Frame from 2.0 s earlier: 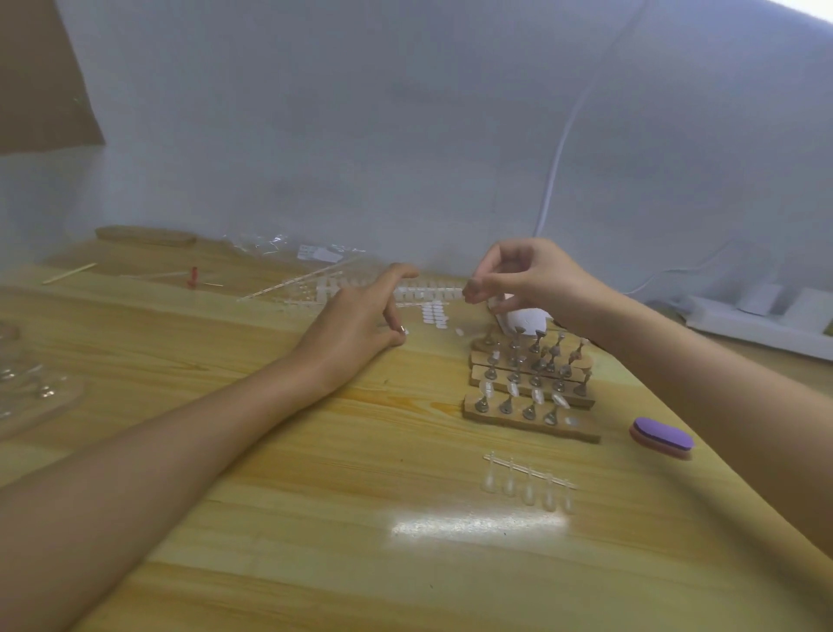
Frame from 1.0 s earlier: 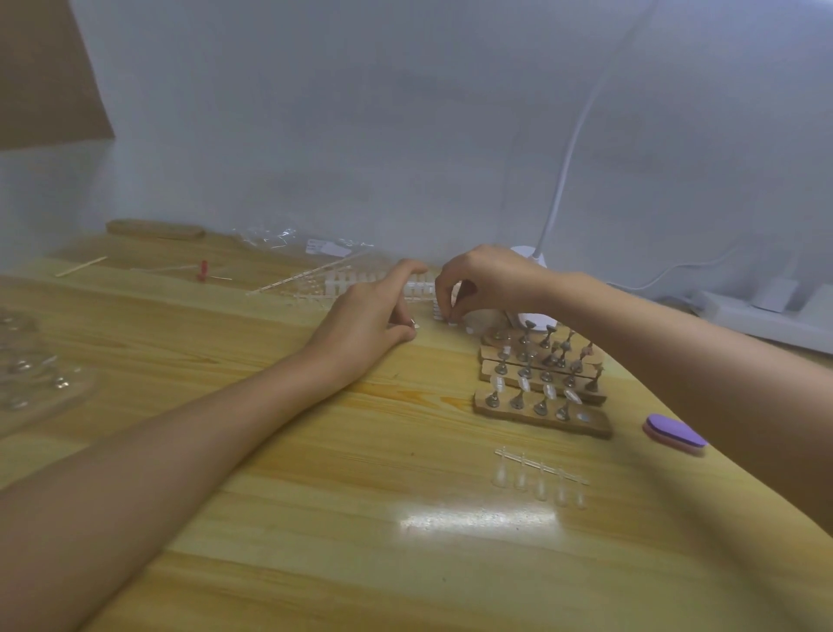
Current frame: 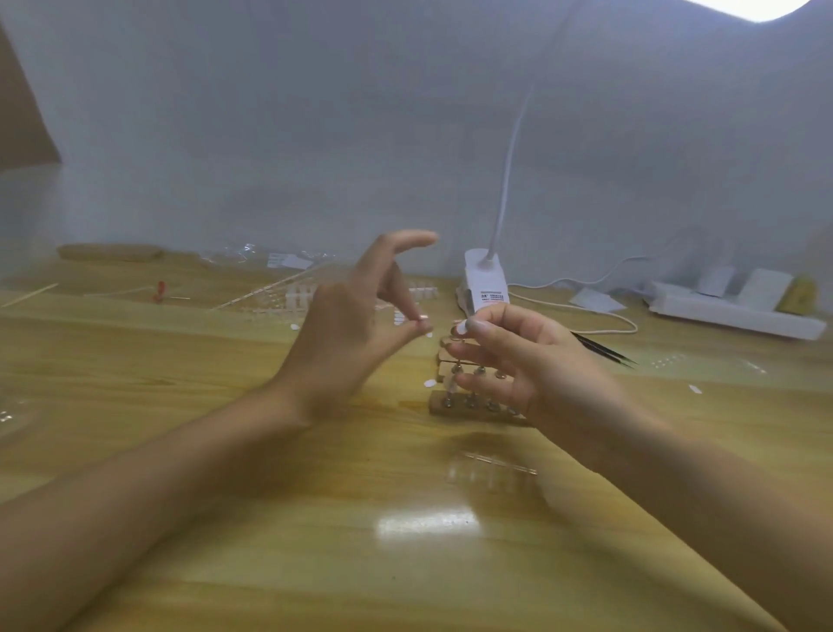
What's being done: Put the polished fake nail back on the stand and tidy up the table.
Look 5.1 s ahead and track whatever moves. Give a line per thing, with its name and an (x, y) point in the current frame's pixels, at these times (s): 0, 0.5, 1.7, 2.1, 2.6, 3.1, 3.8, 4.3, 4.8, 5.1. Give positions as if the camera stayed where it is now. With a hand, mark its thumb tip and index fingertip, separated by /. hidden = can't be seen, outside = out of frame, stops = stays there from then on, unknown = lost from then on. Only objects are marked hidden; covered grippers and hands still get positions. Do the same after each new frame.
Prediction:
small metal nail holder peg: (424, 319) (458, 337) (470, 350) (477, 330) (483, 336) (489, 343) stops
small white adhesive tab: (462, 327) (463, 331) (473, 348) (488, 327) (492, 333) (497, 340) stops
left hand: (437, 323)/(437, 236) (475, 335)/(473, 229) (481, 362)/(495, 228) (477, 336)/(476, 318) (488, 349)/(496, 333) (485, 354)/(487, 336) (486, 360)/(483, 342) stops
right hand: (466, 324)/(467, 332) (474, 330)/(456, 337) (474, 351)/(481, 348) (493, 319)/(503, 323) (505, 338)/(511, 356) (506, 336)/(499, 339) (505, 335)/(492, 339) (506, 342)/(491, 340) (509, 334)/(492, 337) (507, 340)/(495, 344)

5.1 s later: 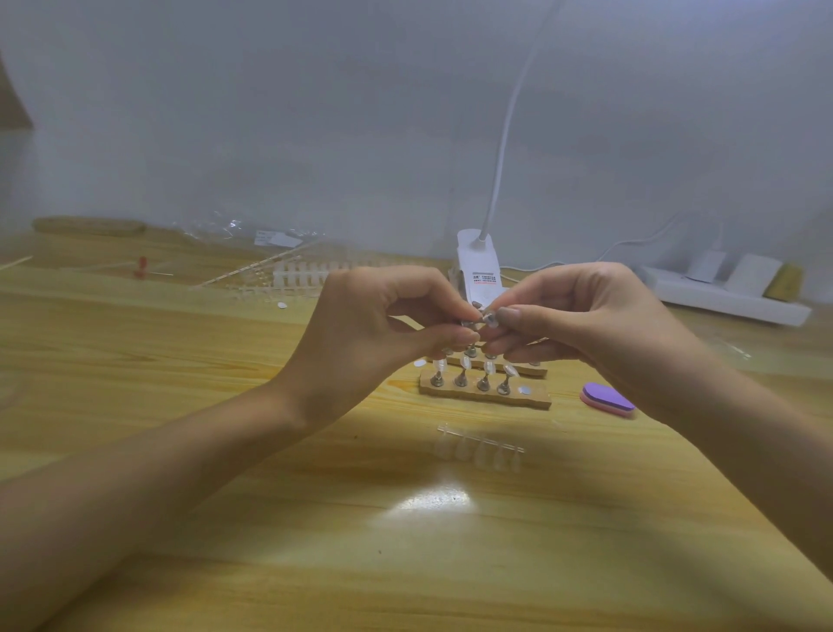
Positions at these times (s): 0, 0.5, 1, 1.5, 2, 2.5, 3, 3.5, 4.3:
small metal nail holder peg: (479, 322) (476, 326) (480, 320) (444, 284) (380, 272) (398, 277) (483, 348) (502, 391) (504, 399)
small white adhesive tab: (491, 319) (489, 323) (488, 318) (452, 287) hidden hidden hidden hidden hidden
left hand: (473, 336)/(468, 319) (476, 332)/(477, 322) (479, 335)/(474, 325) (451, 282)/(434, 276) (391, 283)/(379, 275) (416, 290)/(401, 291) (493, 365)/(488, 357) (508, 405)/(503, 396) (509, 414)/(502, 403)
right hand: (499, 318)/(487, 321) (497, 331)/(492, 327) (493, 323)/(504, 326) (451, 290)/(463, 292) (398, 240)/(371, 238) (394, 286)/(397, 277) (553, 429)/(555, 416) (556, 419)/(574, 420) (563, 435)/(563, 427)

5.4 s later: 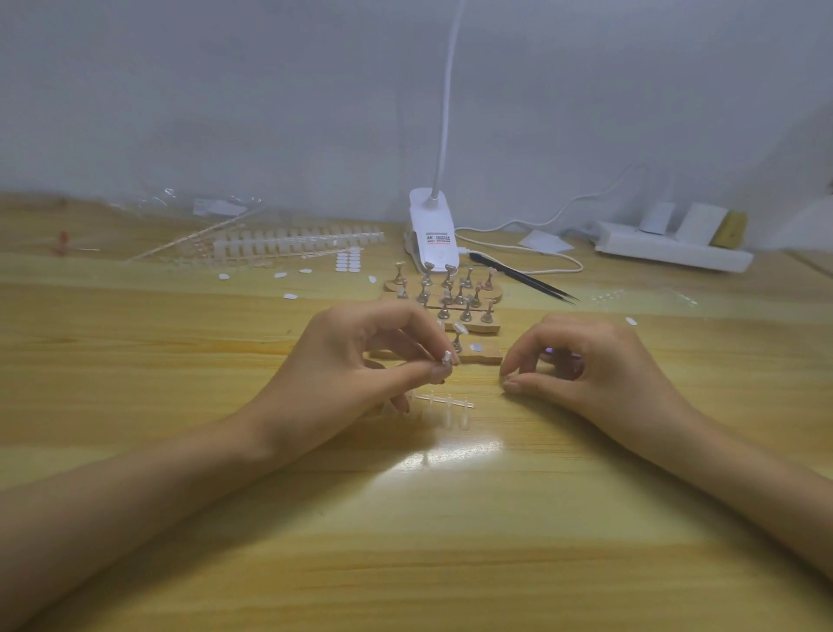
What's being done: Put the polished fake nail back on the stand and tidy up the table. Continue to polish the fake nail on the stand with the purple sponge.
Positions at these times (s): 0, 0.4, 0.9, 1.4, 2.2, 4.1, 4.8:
small metal nail holder peg: (448, 360) (459, 357) (462, 360) (462, 363) (467, 355) hidden hidden
clear fake nail: (504, 379) (470, 357) (464, 360) (465, 363) (467, 349) hidden hidden
left hand: (447, 372)/(444, 366) (458, 373)/(450, 366) (457, 376)/(450, 369) (462, 373)/(454, 369) (476, 363)/(463, 355) unknown
right hand: (502, 389)/(510, 381) (477, 360)/(476, 350) (464, 367)/(469, 358) (471, 350)/(472, 339) (498, 311)/(482, 327) unknown

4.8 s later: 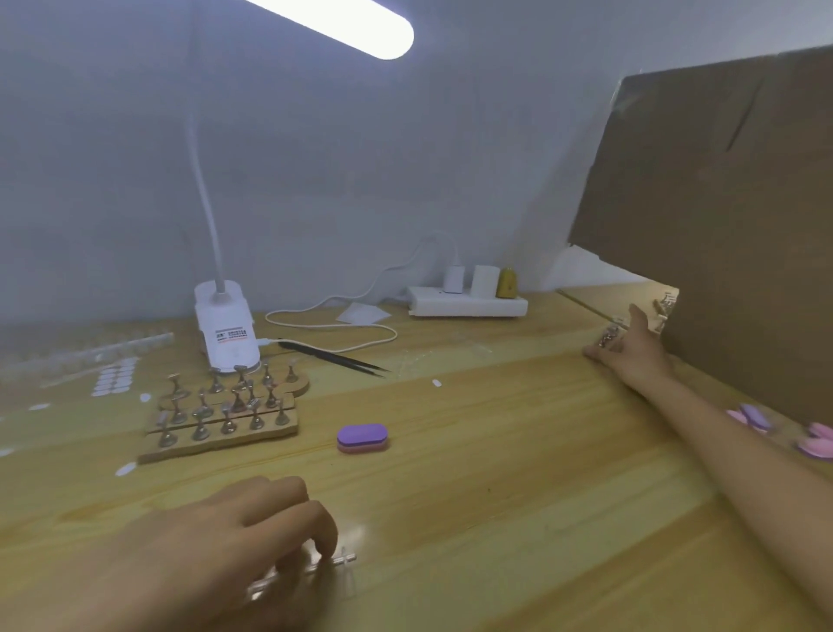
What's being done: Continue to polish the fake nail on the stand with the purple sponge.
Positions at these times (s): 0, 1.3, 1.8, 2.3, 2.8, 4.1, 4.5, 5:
wooden stand with five metal pegs: (219, 438) (219, 438) (218, 435) (213, 523) (222, 567) stops
wooden stand with uneven metal pegs: (221, 414) (221, 414) (221, 414) (221, 414) (221, 414) (231, 416) (185, 435) (185, 435)
short strip of clear nail tips: hidden hidden (198, 532) (161, 444) (235, 464) (192, 476) (210, 467) (242, 470)

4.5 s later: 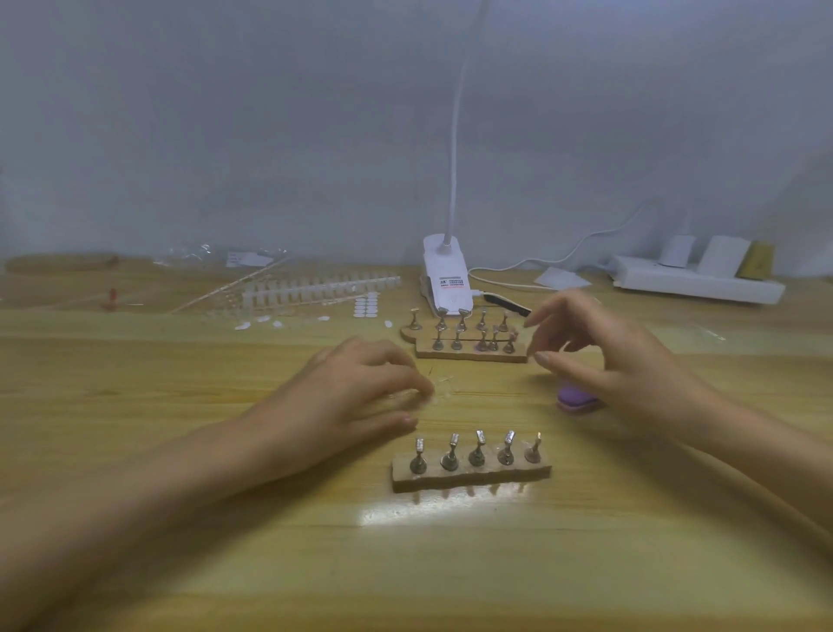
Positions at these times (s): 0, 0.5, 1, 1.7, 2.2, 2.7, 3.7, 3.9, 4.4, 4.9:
short strip of clear nail tips: (436, 390) (459, 399) (463, 356) (436, 345) (438, 351) (432, 390) stops
clear fake nail: hidden hidden hidden (474, 352) (480, 352) (490, 357) (461, 340) (466, 350) (465, 355) (467, 358)
purple oval buffing sponge: (579, 396) (579, 396) (579, 396) (579, 396) (579, 396) (579, 396) (499, 369) (485, 357) (483, 353) (490, 346)
left hand: (425, 417)/(438, 389) (442, 405)/(451, 386) (434, 324)/(459, 350) (451, 355)/(451, 348) (458, 367)/(450, 358) (445, 403)/(442, 374) (461, 344)/(448, 346) (465, 353)/(455, 356) (466, 357)/(458, 357) (468, 360)/(460, 360)
right hand: (534, 358)/(528, 332) (484, 413)/(483, 391) (484, 361)/(490, 370) (477, 355)/(476, 337) (482, 356)/(499, 362) (487, 355)/(510, 358) (497, 382)/(481, 365) (486, 364)/(485, 329) (488, 357)/(491, 318) (491, 354)/(493, 300)

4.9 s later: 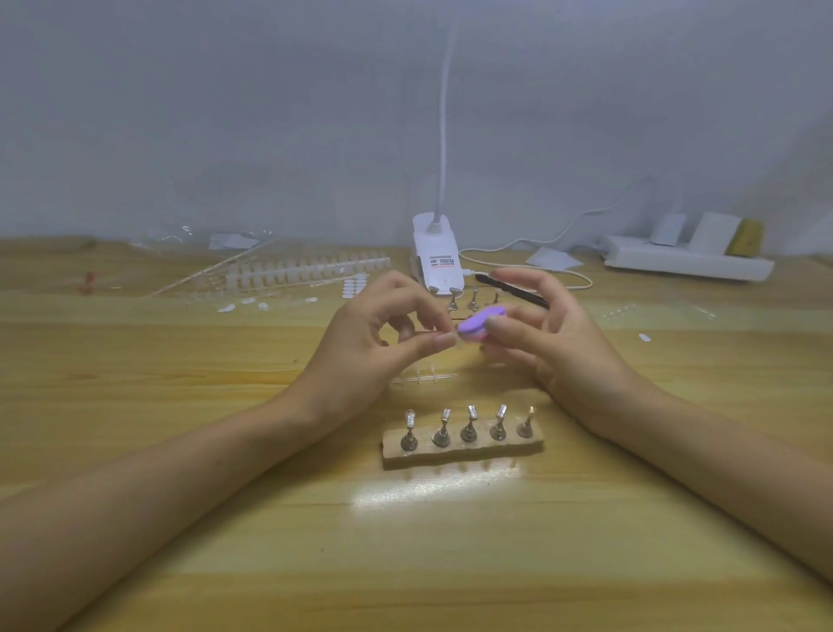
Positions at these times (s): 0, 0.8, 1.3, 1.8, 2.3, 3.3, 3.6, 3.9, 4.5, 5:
purple oval buffing sponge: (482, 323) (475, 341) (479, 334) (482, 329) (486, 324) (487, 323) (489, 320) (471, 350) (480, 327) (490, 316)
right hand: (483, 330)/(485, 276) (473, 341)/(477, 269) (481, 336)/(479, 270) (481, 335)/(484, 268) (487, 328)/(493, 261) (488, 324)/(499, 250) (488, 323)/(497, 251) (473, 341)/(476, 260) (484, 325)/(479, 256) (492, 322)/(488, 258)

